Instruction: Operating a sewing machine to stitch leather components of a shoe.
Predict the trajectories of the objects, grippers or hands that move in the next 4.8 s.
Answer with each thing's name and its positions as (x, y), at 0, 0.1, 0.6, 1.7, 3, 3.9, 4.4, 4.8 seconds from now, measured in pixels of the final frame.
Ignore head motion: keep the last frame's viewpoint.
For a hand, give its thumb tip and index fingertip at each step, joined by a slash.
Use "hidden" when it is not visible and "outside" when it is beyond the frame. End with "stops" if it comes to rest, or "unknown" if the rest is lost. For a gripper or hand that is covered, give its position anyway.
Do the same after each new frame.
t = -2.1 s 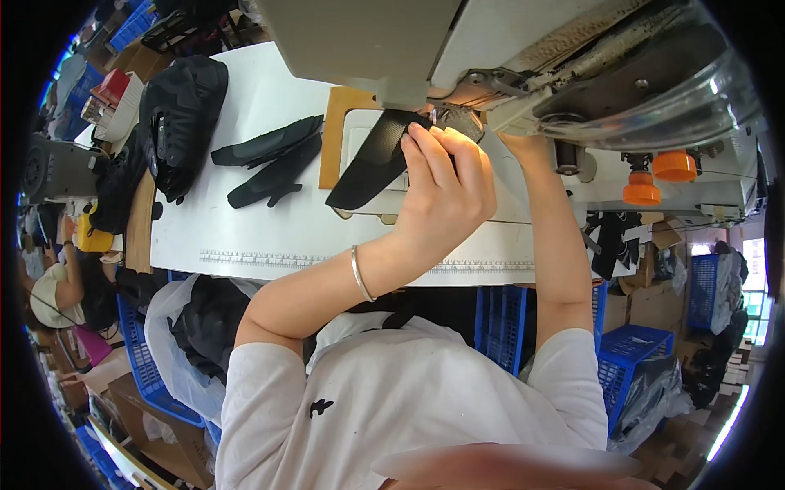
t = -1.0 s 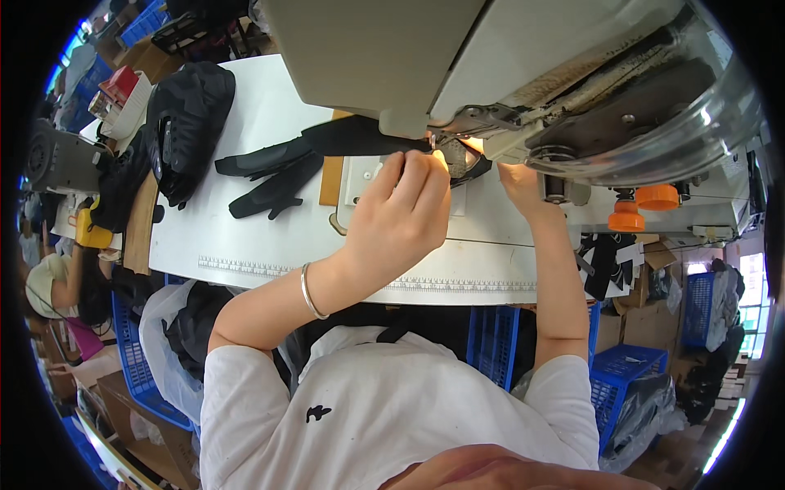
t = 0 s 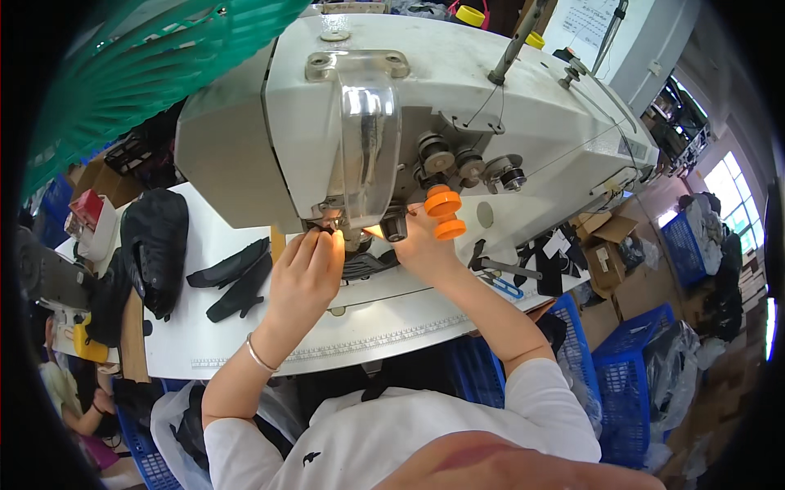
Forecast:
black leather shoe upper panel: (356, 262) (356, 263) (360, 266) (358, 263) (365, 272) (341, 281) (359, 291) (326, 254)
left hand: (322, 262)/(333, 236) (322, 262)/(333, 236) (324, 262)/(332, 239) (327, 261)/(337, 232) (329, 258)/(331, 243) (317, 254)/(327, 237) (348, 262)/(345, 243) (362, 250)/(351, 242)
right hand: (373, 237)/(385, 215) (375, 238)/(383, 217) (388, 236)/(373, 225) (398, 225)/(349, 214) (397, 247)/(364, 227) (386, 264)/(363, 233) (401, 262)/(374, 229) (410, 255)/(386, 223)

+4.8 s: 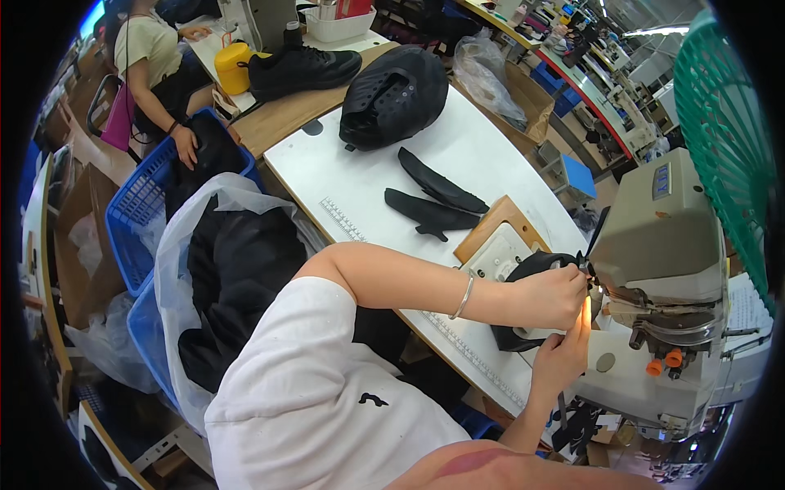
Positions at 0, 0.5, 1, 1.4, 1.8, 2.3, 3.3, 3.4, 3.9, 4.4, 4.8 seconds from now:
black leather shoe upper panel: (525, 276) (526, 275) (523, 304) (517, 307) (519, 318) (522, 313) (513, 304) (512, 304) (510, 306) (519, 310) (512, 315)
left hand: (554, 305)/(557, 294) (552, 301)/(558, 286) (544, 303)/(557, 287) (541, 301)/(558, 286) (538, 298)/(561, 286) (537, 283)/(560, 282) (542, 277)/(561, 278) (542, 276)/(559, 277) (546, 279)/(560, 275) (545, 277)/(560, 275) (549, 289)/(558, 282)
right hand: (560, 338)/(576, 307) (559, 341)/(579, 302) (559, 339)/(580, 301) (558, 339)/(579, 302) (552, 338)/(575, 299) (547, 337)/(569, 299) (538, 334)/(564, 300) (537, 336)/(565, 299) (546, 335)/(569, 295) (560, 331)/(574, 291) (563, 334)/(577, 294)

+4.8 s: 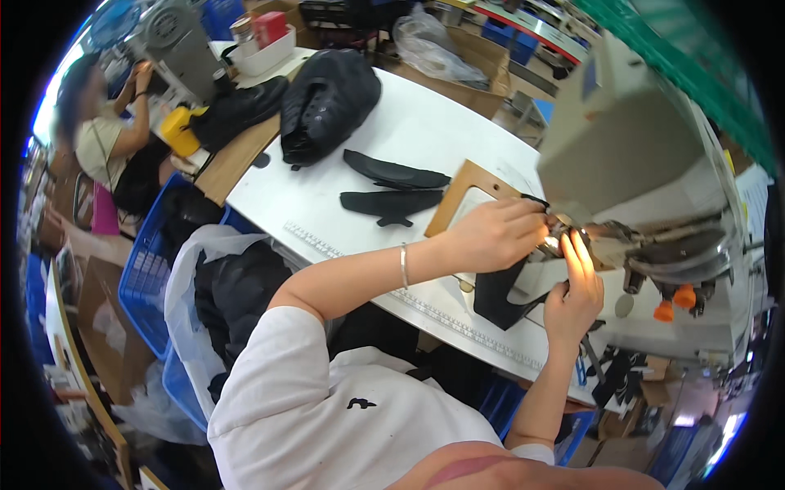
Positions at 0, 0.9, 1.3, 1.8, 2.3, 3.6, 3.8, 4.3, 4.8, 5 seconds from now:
black leather shoe upper panel: (498, 282) (498, 284) (504, 262) (505, 258) (515, 257) (521, 249) (524, 253) (525, 253) (518, 231) (523, 223)
left hand: (529, 244)/(536, 234) (538, 245)/(546, 231) (526, 223)/(540, 210) (528, 218)/(543, 214) (519, 227)/(526, 221) (525, 248)/(531, 241) (527, 250)/(531, 242) (524, 246)/(530, 238) (475, 148)/(495, 146) (490, 201)/(515, 198)
right hand: (565, 287)/(566, 239) (569, 284)/(571, 240) (568, 279)/(569, 242) (571, 275)/(566, 242) (569, 257)/(563, 225) (554, 241)/(572, 228) (561, 238)/(579, 222) (562, 237)/(573, 223) (529, 265)/(543, 249) (515, 255)/(531, 238)

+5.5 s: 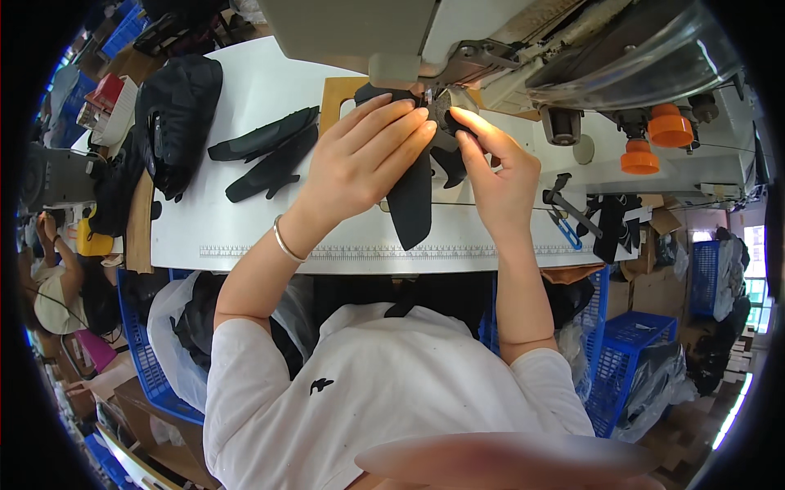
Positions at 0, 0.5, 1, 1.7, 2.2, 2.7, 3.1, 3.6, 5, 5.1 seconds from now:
black leather shoe upper panel: (411, 165) (415, 168) (404, 146) (419, 162) (425, 163) (422, 162) (413, 154) (404, 151) (402, 111) (406, 110)
left hand: (406, 152)/(425, 125) (405, 152)/(425, 126) (408, 142)/(417, 109) (416, 149)/(428, 134) (421, 153)/(435, 136) (417, 149)/(434, 129) (407, 155)/(432, 132) (399, 145)/(427, 130) (419, 148)/(423, 129) (419, 147)/(429, 124)
right hand: (454, 138)/(452, 110) (458, 136)/(452, 109) (457, 136)/(451, 109) (459, 141)/(453, 111) (462, 139)/(456, 111) (459, 137)/(454, 107) (449, 146)/(452, 108) (443, 147)/(453, 110) (429, 153)/(449, 110) (431, 154)/(451, 111)

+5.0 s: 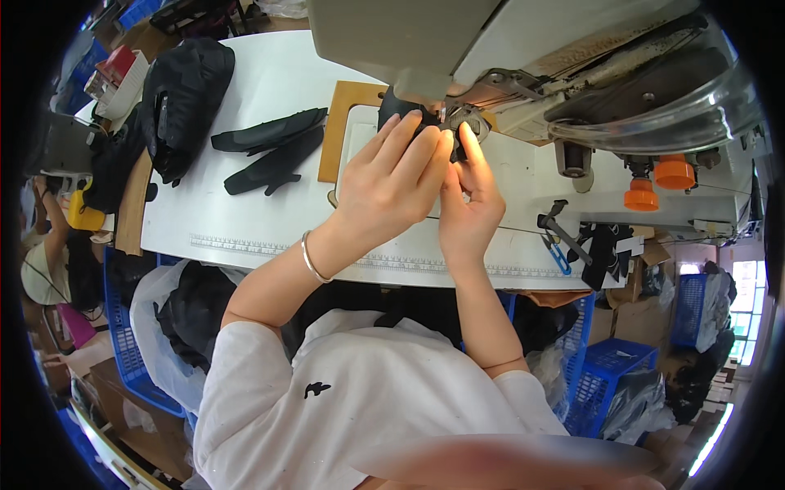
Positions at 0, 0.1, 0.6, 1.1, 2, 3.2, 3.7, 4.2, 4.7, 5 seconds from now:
black leather shoe upper panel: (415, 122) (419, 123) (421, 129) (423, 130) (424, 129) (439, 155) (434, 157) stops
left hand: (427, 162)/(434, 143) (428, 161)/(440, 139) (426, 155)/(443, 136) (421, 157)/(432, 137) (435, 159)/(435, 146) (415, 150)/(430, 132) (416, 140)/(426, 128) stops
right hand: (435, 168)/(459, 128) (437, 168)/(461, 129) (433, 164)/(459, 127) (430, 164)/(461, 125) (466, 148)/(462, 122) (461, 144)/(460, 124) (462, 137)/(459, 116) stops

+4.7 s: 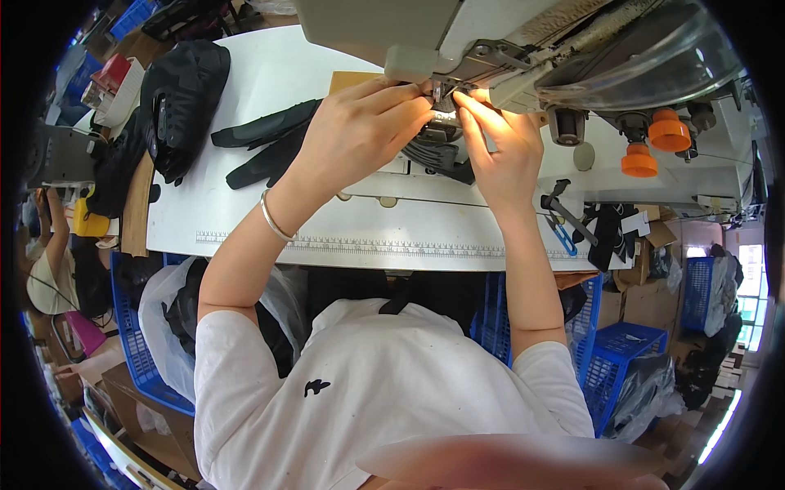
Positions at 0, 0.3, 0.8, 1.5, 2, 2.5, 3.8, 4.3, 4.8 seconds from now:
black leather shoe upper panel: (427, 142) (427, 141) (400, 128) (433, 144) (428, 145) (437, 143) (438, 129) (441, 128) (441, 121)
left hand: (413, 121)/(417, 111) (416, 120)/(417, 110) (360, 86)/(384, 67) (385, 131)/(423, 104) (388, 125)/(416, 104) (394, 129)/(417, 106) (432, 155)/(438, 130) (450, 156)/(446, 131) (458, 151)/(449, 127)
right hand: (461, 118)/(458, 98) (461, 118)/(457, 98) (423, 149)/(429, 117) (455, 132)/(448, 109) (451, 133)/(445, 110) (455, 128)/(450, 108) (471, 130)/(468, 112) (480, 117)/(466, 99) (478, 119)/(478, 103)

